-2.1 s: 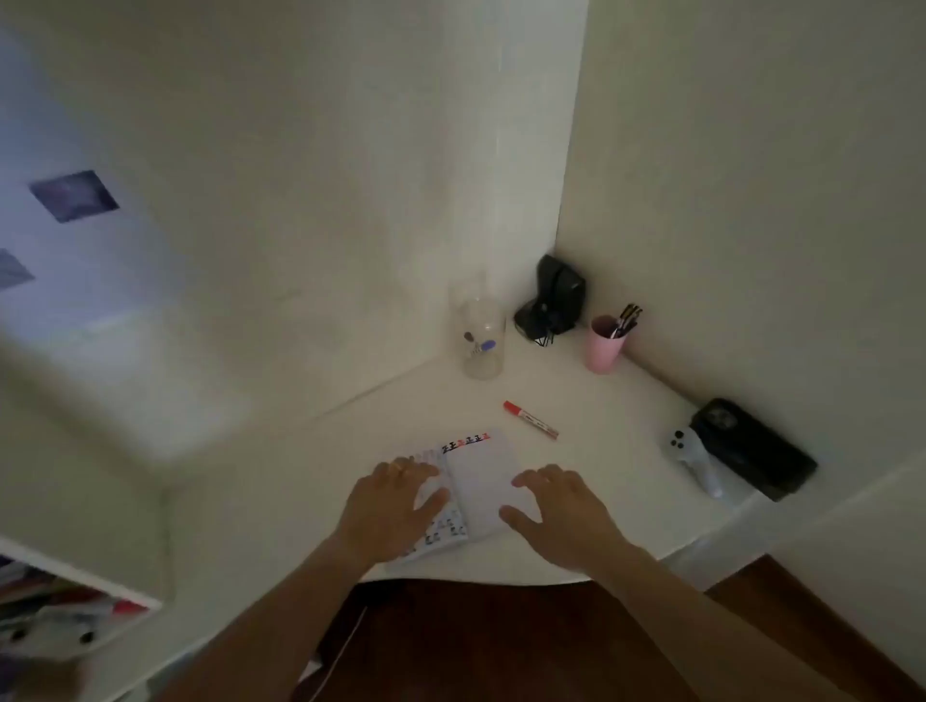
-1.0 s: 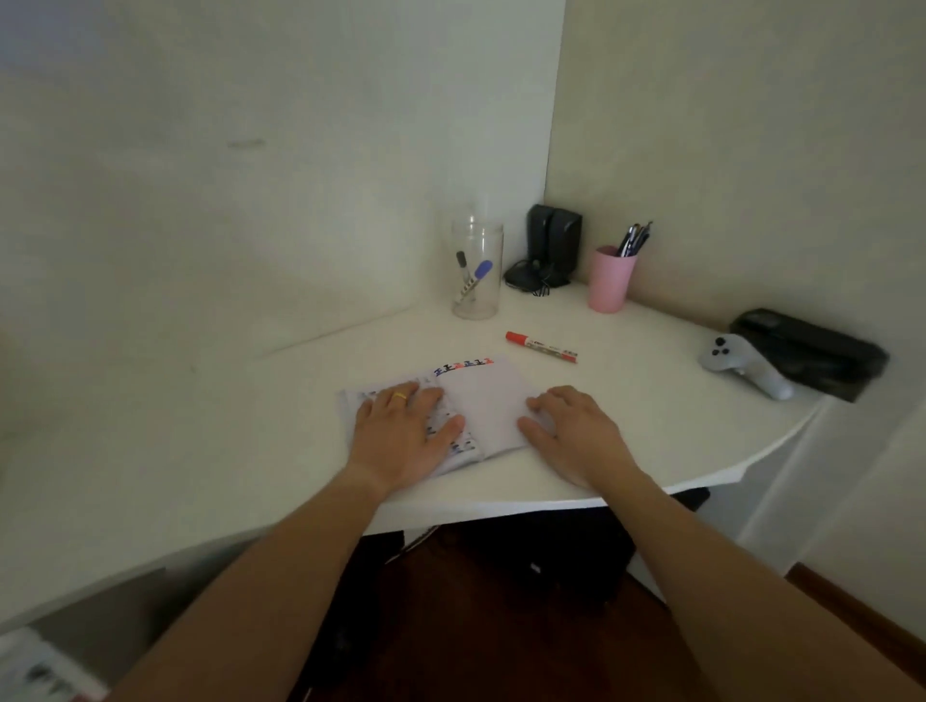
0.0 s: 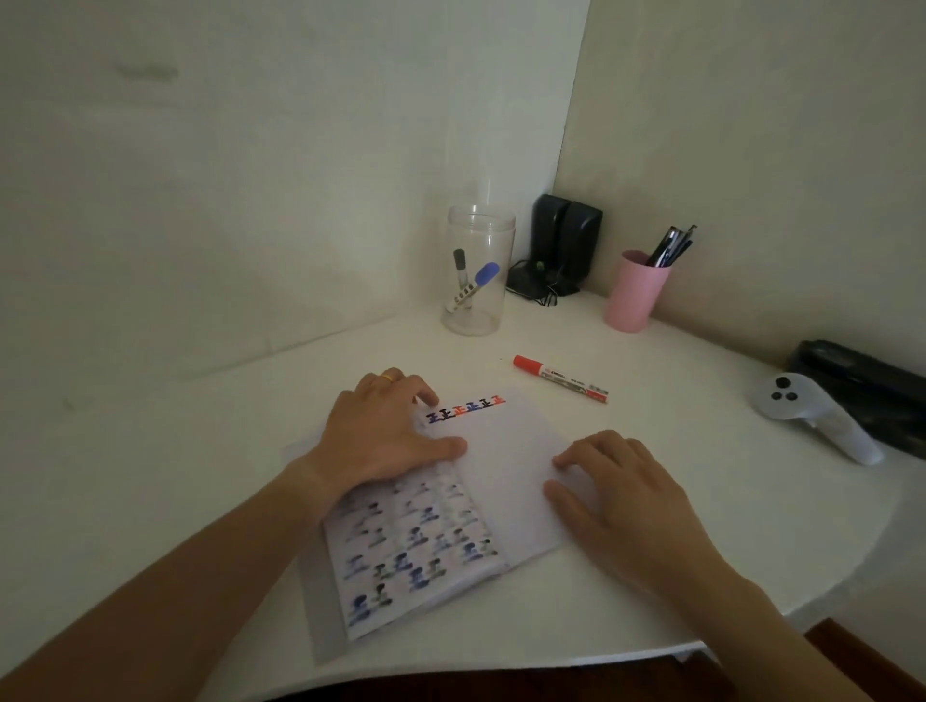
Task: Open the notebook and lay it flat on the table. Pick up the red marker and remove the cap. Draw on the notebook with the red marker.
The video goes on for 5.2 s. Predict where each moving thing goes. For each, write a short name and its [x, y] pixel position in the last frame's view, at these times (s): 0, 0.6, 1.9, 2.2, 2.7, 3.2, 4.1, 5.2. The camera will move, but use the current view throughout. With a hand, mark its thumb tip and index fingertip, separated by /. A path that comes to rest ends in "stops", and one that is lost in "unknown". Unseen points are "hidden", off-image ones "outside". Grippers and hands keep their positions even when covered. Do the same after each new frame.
red marker: [566, 381] [547, 372] [509, 364] [530, 350] [523, 359] [519, 354] [518, 363] [556, 368]
red marker cap: [528, 365] [527, 364] [460, 391] [495, 337] [475, 356] [472, 381] [479, 390] [462, 431]
left hand: [467, 443]/[437, 407] [467, 433]/[445, 398] [472, 391]/[435, 399] [458, 385]/[418, 407] [462, 397]/[441, 367] [478, 383]/[452, 393] [477, 384]/[452, 428] [476, 426]/[479, 423]
right hand: [552, 481]/[556, 463] [547, 372]/[543, 349] [506, 362]/[491, 364] [536, 354]/[542, 349] [523, 365]/[526, 345] [506, 353]/[497, 361] [493, 366]/[486, 377] [525, 383]/[523, 384]

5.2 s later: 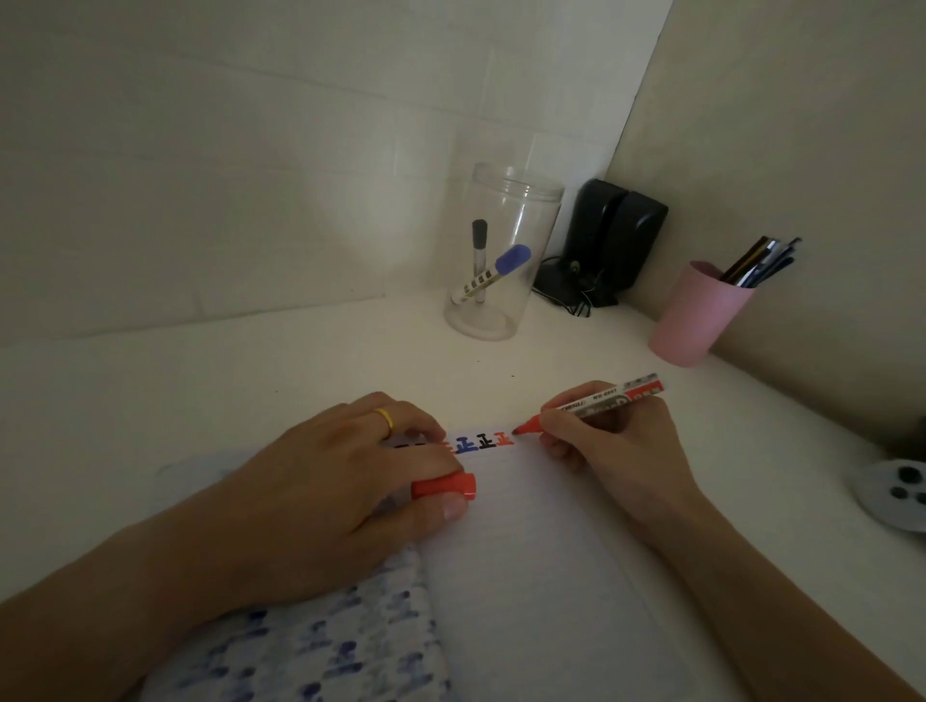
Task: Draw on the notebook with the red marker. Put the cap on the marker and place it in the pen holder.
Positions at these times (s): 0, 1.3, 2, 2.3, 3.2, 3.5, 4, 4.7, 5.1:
red marker: [593, 404] [598, 407] [613, 392] [574, 392] [533, 429] [509, 477] [530, 439] [531, 194] [511, 273]
red marker cap: [444, 486] [444, 487] [446, 486] [431, 434] [446, 445] [434, 478] [550, 377] [562, 142] [533, 246]
left hand: [467, 493]/[472, 478] [466, 491]/[477, 478] [463, 488]/[473, 472] [442, 435]/[447, 439] [451, 441]/[433, 447] [445, 475]/[418, 468] [410, 409]/[411, 390] [386, 379]/[380, 372] [389, 386]/[382, 370]
right hand: [547, 419]/[545, 420] [554, 424]/[548, 425] [561, 396]/[560, 390] [562, 383]/[542, 366] [521, 438]/[498, 422] [487, 489]/[478, 474] [543, 425]/[549, 345] [559, 143]/[557, 123] [551, 164]/[549, 164]

